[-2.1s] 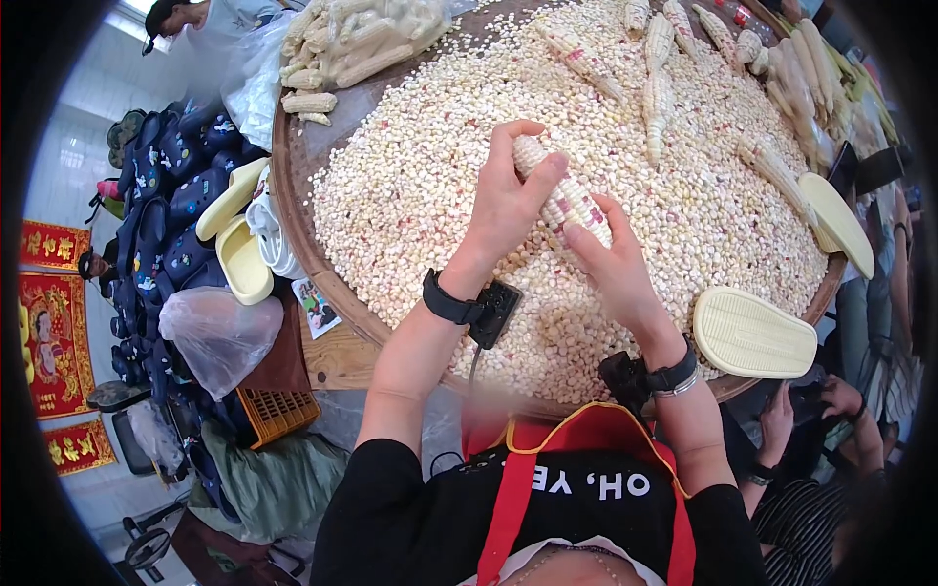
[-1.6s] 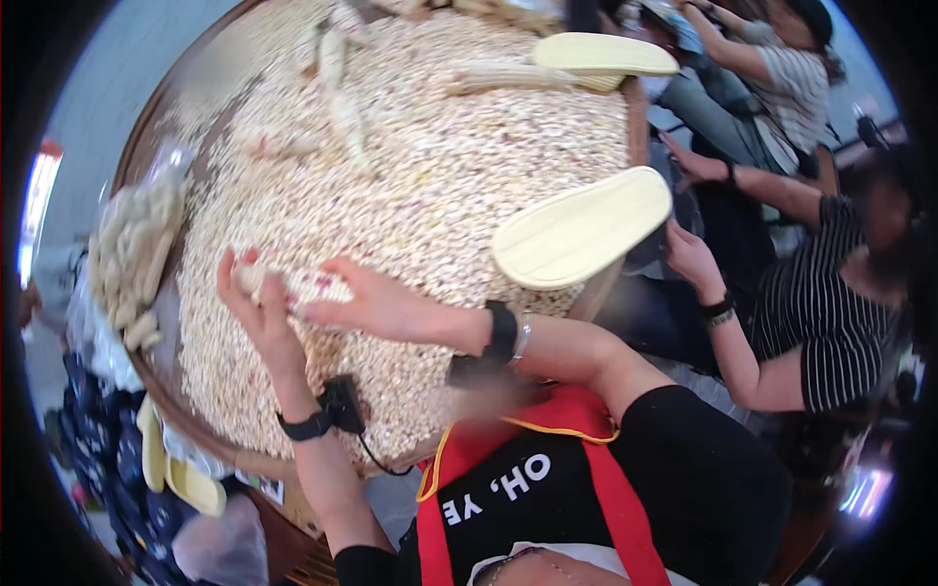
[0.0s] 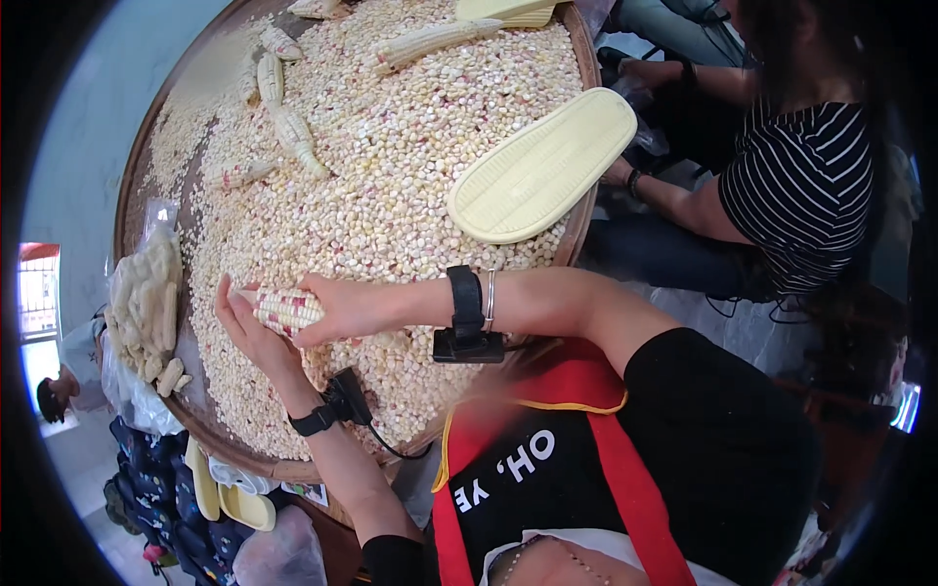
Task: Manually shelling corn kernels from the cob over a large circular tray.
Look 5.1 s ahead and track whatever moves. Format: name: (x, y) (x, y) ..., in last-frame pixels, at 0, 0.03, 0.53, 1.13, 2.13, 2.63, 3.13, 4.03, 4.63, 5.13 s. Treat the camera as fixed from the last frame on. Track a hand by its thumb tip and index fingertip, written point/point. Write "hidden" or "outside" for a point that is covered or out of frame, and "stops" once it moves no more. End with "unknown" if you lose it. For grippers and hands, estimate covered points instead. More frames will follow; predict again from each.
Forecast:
white and purple corn cob: (284, 308) (280, 310) (283, 298) (292, 285) (295, 285) (298, 266) (299, 268) (288, 270) (298, 277) (295, 279)
left hand: (230, 299)/(231, 280) (227, 302)/(226, 281) (254, 293)/(223, 278) (260, 281)/(237, 268) (257, 282)/(233, 266) (281, 284)/(273, 263) (274, 284)/(272, 281) (269, 283)/(253, 279) (264, 277)/(242, 263) (259, 277)/(237, 260)
right hand: (301, 346)/(306, 303) (298, 346)/(301, 303) (290, 304)/(304, 292) (308, 258)/(311, 282) (308, 249)/(301, 287) (316, 228)/(310, 270) (321, 222)/(313, 266) (303, 239)/(299, 271) (305, 258)/(311, 279) (302, 280)/(305, 263)

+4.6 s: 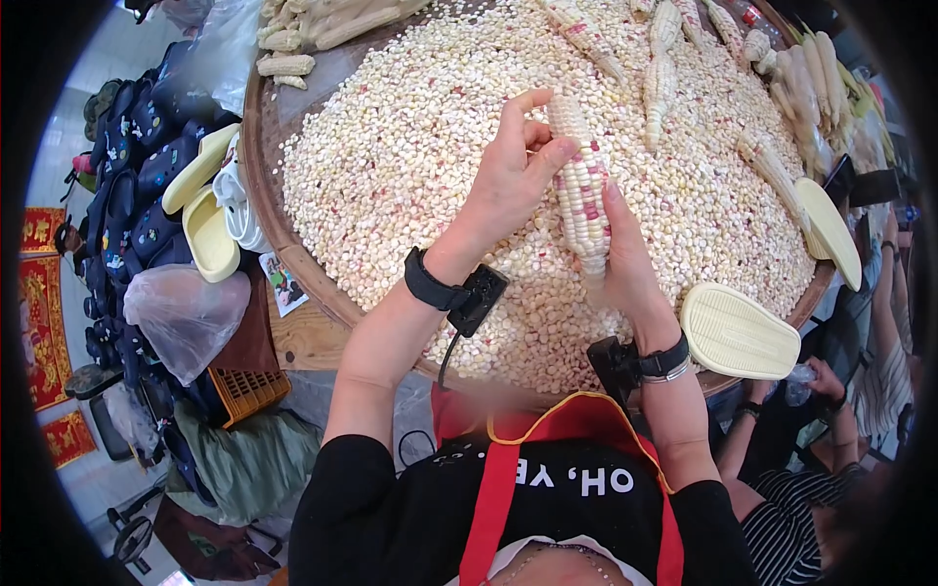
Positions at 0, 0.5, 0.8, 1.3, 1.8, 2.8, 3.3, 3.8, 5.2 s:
white and purple corn cob: (580, 179) (580, 178) (573, 186) (576, 179) (575, 174) (574, 177) (573, 182) (573, 184) (559, 194)
left hand: (569, 143)/(552, 101) (572, 140)/(558, 96) (567, 140)/(554, 103) (576, 144)/(567, 104) (579, 170)/(571, 104) (576, 168)/(574, 118) (564, 157)/(574, 153) (565, 159)/(572, 148) (541, 161)/(543, 161)
right hand: (609, 182)/(572, 187) (589, 190)/(582, 172) (569, 210)/(572, 177) (560, 216)/(573, 180) (567, 211)/(576, 177) (557, 219)/(581, 176) (555, 222)/(580, 179) (554, 224)/(584, 176) (546, 233)/(568, 179)

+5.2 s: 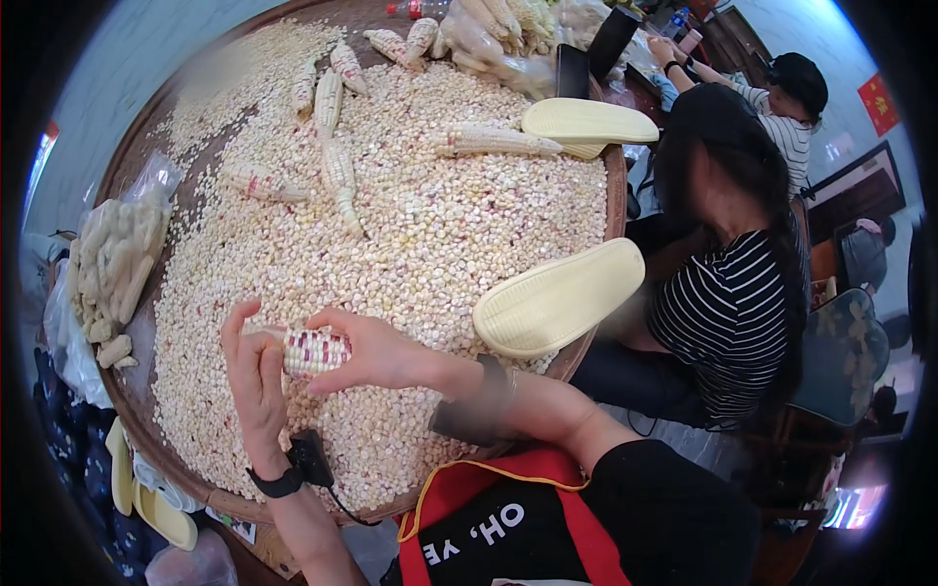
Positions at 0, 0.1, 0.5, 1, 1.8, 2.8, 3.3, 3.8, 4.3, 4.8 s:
white and purple corn cob: (305, 352) (304, 353) (304, 361) (302, 351) (292, 348) (314, 330) (297, 345) (287, 344) (290, 337) (294, 342)
left hand: (272, 344)/(273, 344) (287, 360)/(279, 357) (279, 367)/(273, 371) (267, 352)/(273, 344) (274, 378)/(266, 373) (311, 344)/(268, 294) (275, 349)/(264, 320) (259, 339)/(269, 329) (276, 340)/(274, 330) (262, 337)/(264, 324)

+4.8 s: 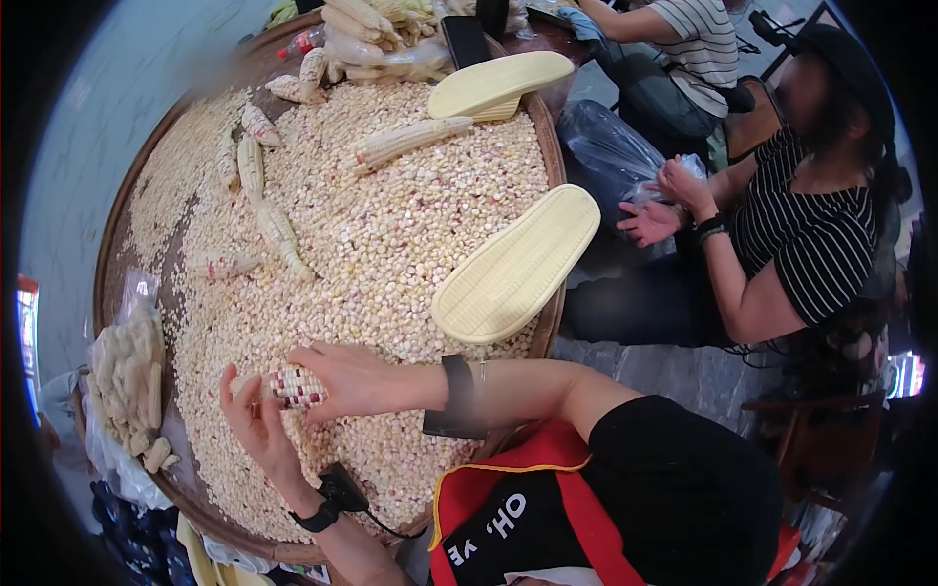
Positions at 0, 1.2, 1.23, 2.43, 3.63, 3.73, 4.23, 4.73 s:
white and purple corn cob: (287, 388) (287, 377) (289, 380) (293, 382) (314, 364) (314, 361) (307, 382) (298, 377)
left hand: (258, 394)/(256, 382) (283, 389)/(269, 367) (282, 389)/(271, 369) (272, 394)/(277, 386) (267, 394)/(270, 387) (261, 393)/(258, 379) (285, 383)/(247, 351) (278, 382)/(239, 353)
right hand: (318, 418)/(298, 359) (309, 403)/(298, 368) (310, 403)/(300, 369) (305, 413)/(302, 381) (318, 377)/(311, 371) (319, 374)/(313, 371) (317, 385)/(313, 385) (316, 404)/(305, 369)

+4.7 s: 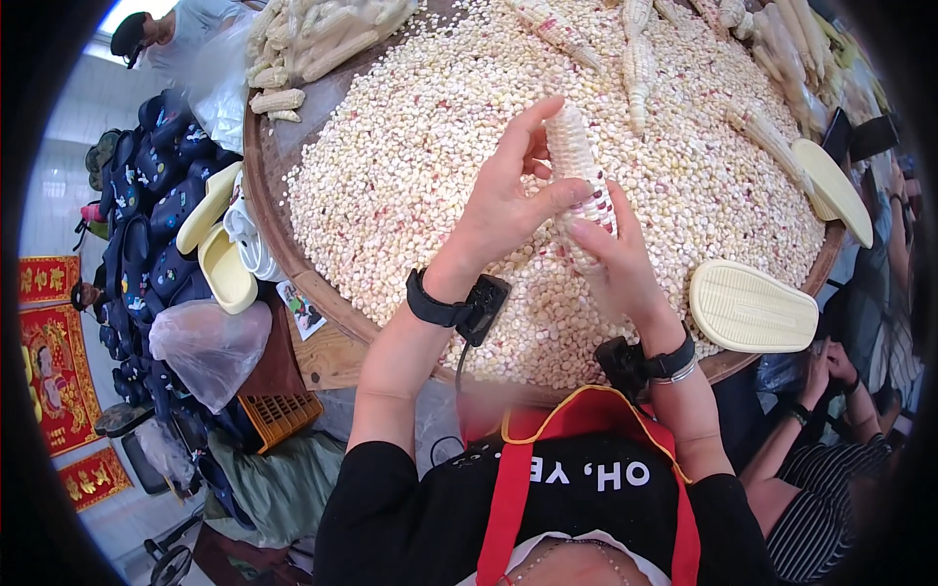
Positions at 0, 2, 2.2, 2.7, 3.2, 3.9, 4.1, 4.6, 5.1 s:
white and purple corn cob: (582, 183) (590, 198) (592, 197) (562, 187) (532, 209) (561, 222) (587, 208) stops
left hand: (567, 166)/(555, 104) (579, 172)/(569, 114) (555, 155)/(559, 112) (539, 158)/(533, 111) (495, 140)/(530, 142) (551, 214)/(563, 174) (591, 199)/(594, 162) (593, 208)/(604, 154) (586, 173)/(597, 152)
right hand: (577, 220)/(574, 181) (585, 213)/(581, 190) (586, 216)/(577, 190) (560, 220)/(556, 187) (530, 253)/(531, 183) (611, 197)/(563, 175) (645, 191)/(565, 211) (635, 187)/(565, 208) (631, 187)/(564, 216)

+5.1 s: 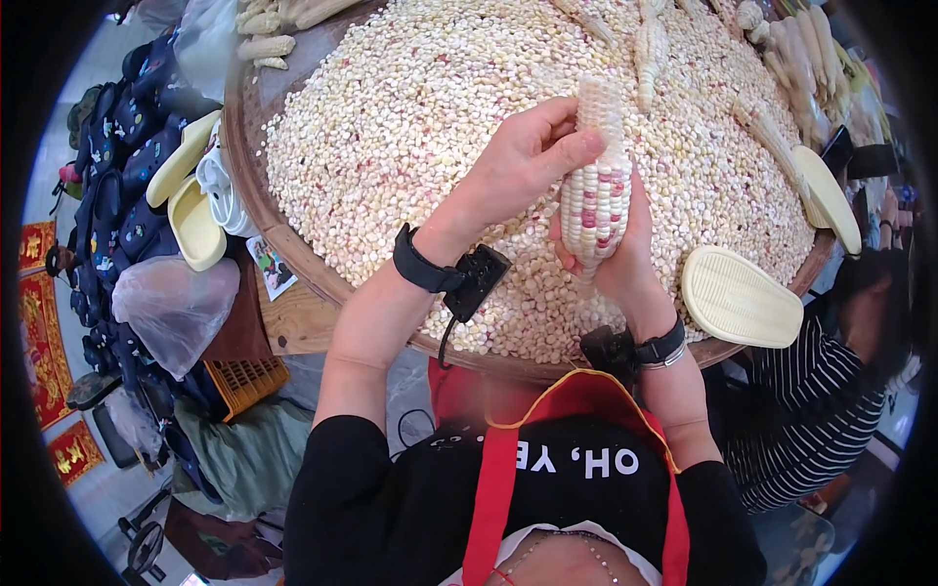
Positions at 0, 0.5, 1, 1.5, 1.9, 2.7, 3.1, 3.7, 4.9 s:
white and purple corn cob: (596, 176) (594, 159) (599, 161) (606, 157) (591, 157) (587, 156) (592, 156) (588, 161) (578, 146)
left hand: (598, 137)/(607, 120) (581, 123)/(587, 100) (607, 142)/(595, 103) (584, 125)/(575, 57) (574, 114)/(551, 37) (580, 134)/(572, 59) (581, 143)/(593, 77) (581, 133)/(595, 124) (575, 114)/(550, 52)
right hand: (636, 161)/(564, 182) (644, 156)/(575, 158) (640, 162)/(577, 176) (656, 158)/(587, 169) (629, 156)/(573, 170) (623, 158)/(592, 170) (631, 155)/(594, 168) (616, 161)/(596, 166) (588, 175)/(593, 155)

